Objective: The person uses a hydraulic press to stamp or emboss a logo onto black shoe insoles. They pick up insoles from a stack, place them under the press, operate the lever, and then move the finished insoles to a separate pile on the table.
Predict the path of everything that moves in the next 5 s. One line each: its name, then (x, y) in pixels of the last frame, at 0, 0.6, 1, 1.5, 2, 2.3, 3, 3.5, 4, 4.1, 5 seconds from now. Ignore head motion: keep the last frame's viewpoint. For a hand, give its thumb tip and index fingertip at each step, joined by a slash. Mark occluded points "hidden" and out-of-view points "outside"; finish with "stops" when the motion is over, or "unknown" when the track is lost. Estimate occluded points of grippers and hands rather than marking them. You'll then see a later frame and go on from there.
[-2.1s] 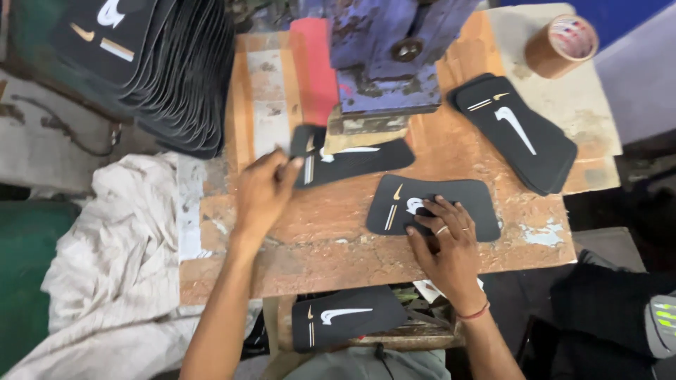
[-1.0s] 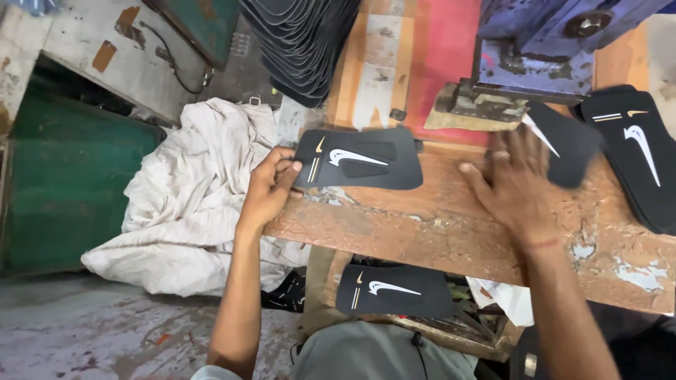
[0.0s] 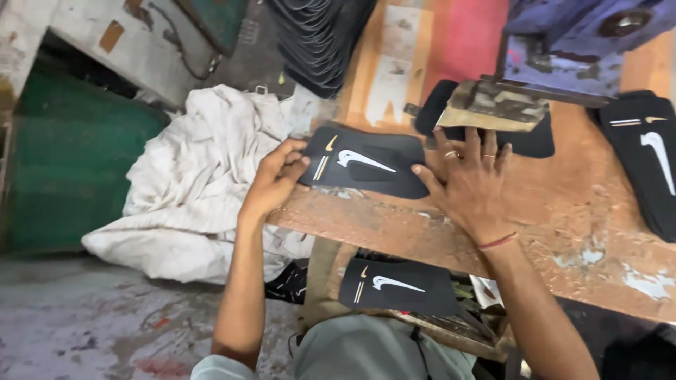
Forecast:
left hand: (308, 162)/(312, 149) (308, 158)/(313, 148) (306, 157)/(312, 147) (305, 160)/(310, 151) (317, 148)/(309, 117) (422, 125)/(430, 82) (425, 127)/(437, 107) (425, 125)/(438, 108) (425, 126)/(443, 109) (425, 126)/(443, 109) (494, 166)/(515, 143)
right hand: (416, 171)/(438, 130) (424, 169)/(441, 132) (430, 168)/(443, 132) (451, 171)/(455, 153) (558, 157)/(571, 134) (546, 154)/(555, 140) (541, 157)/(551, 141) (541, 154)/(551, 139) (542, 157)/(553, 143) (542, 157)/(553, 142) (519, 162)/(525, 171)

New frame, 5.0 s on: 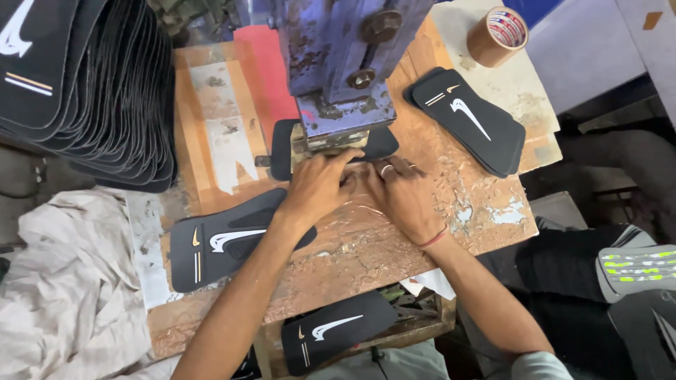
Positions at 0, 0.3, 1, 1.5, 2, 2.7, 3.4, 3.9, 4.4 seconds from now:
left hand: (355, 179)/(360, 152) (354, 178)/(359, 150) (352, 181)/(357, 151) (354, 182)/(358, 150) (355, 178)/(359, 151) (359, 172)/(359, 155) (363, 164)/(362, 154) (361, 163)/(359, 152) (343, 208)/(335, 168)
right hand: (370, 169)/(379, 173) (376, 171)/(381, 170) (359, 171)/(376, 163) (360, 168)/(373, 164) (361, 168)/(366, 165) (374, 167)/(375, 164) (395, 200)/(395, 191) (396, 202)/(395, 197) (403, 221)/(402, 214)

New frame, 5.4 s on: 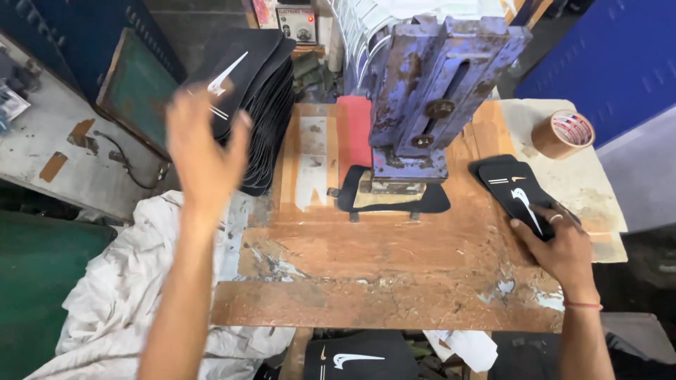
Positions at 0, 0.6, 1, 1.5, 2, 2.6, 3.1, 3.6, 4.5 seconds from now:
black insole with white logo: (230, 76) (231, 135) stops
black insole with white logo: (393, 196) (393, 196) (393, 196) (393, 196) (397, 207) (338, 252) (328, 252) (329, 251) (331, 245)
black insole with white logo: (525, 207) (529, 216) (529, 217) (458, 268) (449, 269) stops
left hand: (243, 122)/(228, 95) (316, 246)/(311, 229) (317, 248)/(311, 233) (337, 221)/(326, 202) (353, 204)/(339, 214) (306, 253)/(304, 244) (295, 256)/(291, 257) (297, 256)/(298, 254) (279, 228)/(290, 238)
right hand: (515, 224)/(534, 210) (542, 228)/(542, 228) (518, 231)/(528, 222) (446, 294)/(456, 286) (444, 281)/(451, 277) stops

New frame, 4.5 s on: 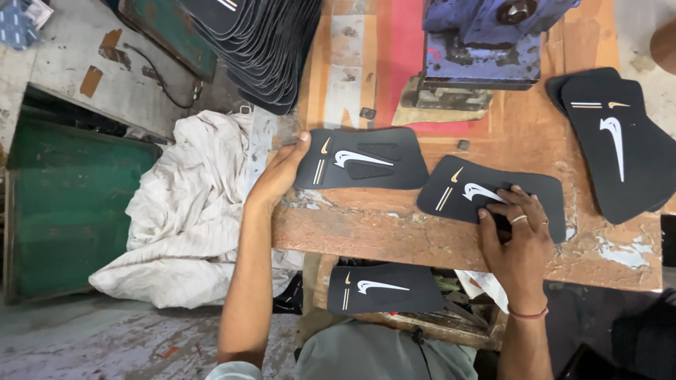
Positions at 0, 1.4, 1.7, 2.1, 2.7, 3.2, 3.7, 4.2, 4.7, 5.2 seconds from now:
black insole with white logo: (361, 159) outside outside outside stops
black insole with white logo: (492, 198) (536, 123) (448, 97) (448, 102) (455, 105) (460, 132) stops
left hand: (304, 135)/(317, 149) (187, 25)/outside outside (346, 116)/(368, 78) (372, 115)/(387, 100) (364, 118)/(385, 100) (367, 102)/(369, 87) (369, 79)/(365, 66) (367, 52)/(359, 58) (357, 126)/(352, 127)
right hand: (484, 212)/(493, 209) (455, 158)/(499, 117) (402, 162)/(420, 117) (394, 173)/(408, 123) (390, 164)/(407, 121) (398, 170)/(406, 152) (402, 174)/(410, 179) (407, 163)/(423, 173) (407, 156)/(420, 156) (396, 210)/(406, 208)

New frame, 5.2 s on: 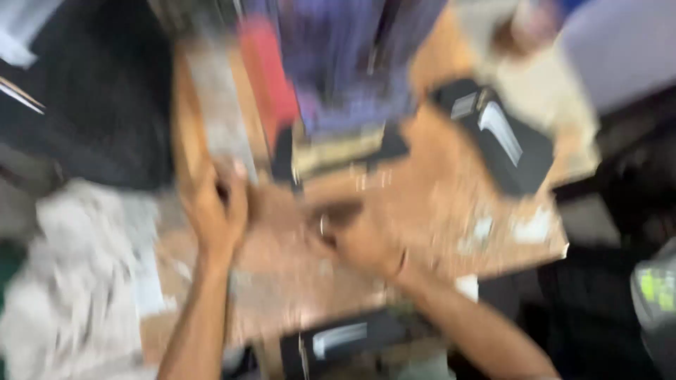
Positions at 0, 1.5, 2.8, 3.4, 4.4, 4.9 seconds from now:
black insole with white logo: (340, 151) (340, 151) (340, 151) (340, 151) (342, 142) (250, 283)
black insole with white logo: (499, 134) (499, 134) (488, 126) (426, 202) (423, 199) (423, 143)
left hand: (245, 166)/(240, 168) (234, 172)/(231, 173) outside (263, 225)/(259, 212) (277, 142)/(264, 140) (209, 286)/(205, 275)
right hand: (312, 237)/(321, 231) (306, 246)/(321, 243) (457, 143)/(479, 121) (423, 227)/(426, 204) (403, 222)/(413, 208) (359, 201)/(383, 150)

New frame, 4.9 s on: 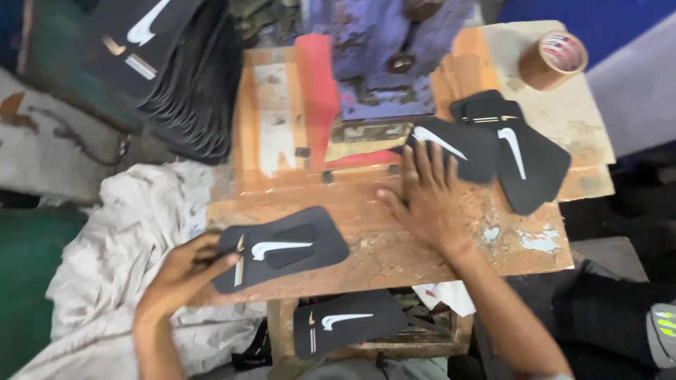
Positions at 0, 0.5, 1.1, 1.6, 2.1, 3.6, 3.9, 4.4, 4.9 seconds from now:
black insole with white logo: (280, 249) (287, 243) (286, 243) (168, 91) (118, 11) (118, 11) (118, 11) hidden hidden
black insole with white logo: (446, 148) (366, 142) (366, 140) (366, 140) (366, 140) (282, 230) stops
black insole with white logo: (519, 154) (519, 154) (519, 154) (512, 137) (499, 164) (470, 181) (369, 138) (362, 138) (362, 138)
left hand: (239, 255)/(235, 246) (255, 237)/(257, 245) (236, 220)/(249, 247) (146, 132)/(119, 115) (207, 174)/(192, 157) (237, 239)/(233, 233) (255, 233)/(251, 239) (235, 213)/(248, 234) (225, 209)/(244, 237)
right hand: (381, 194)/(408, 150) (324, 209)/(331, 167) (379, 257)/(379, 224) (487, 155)/(519, 135) (491, 190)/(492, 179) (404, 229)/(433, 184) (338, 202)/(347, 154) (343, 224)/(344, 183) (374, 249)/(375, 218)

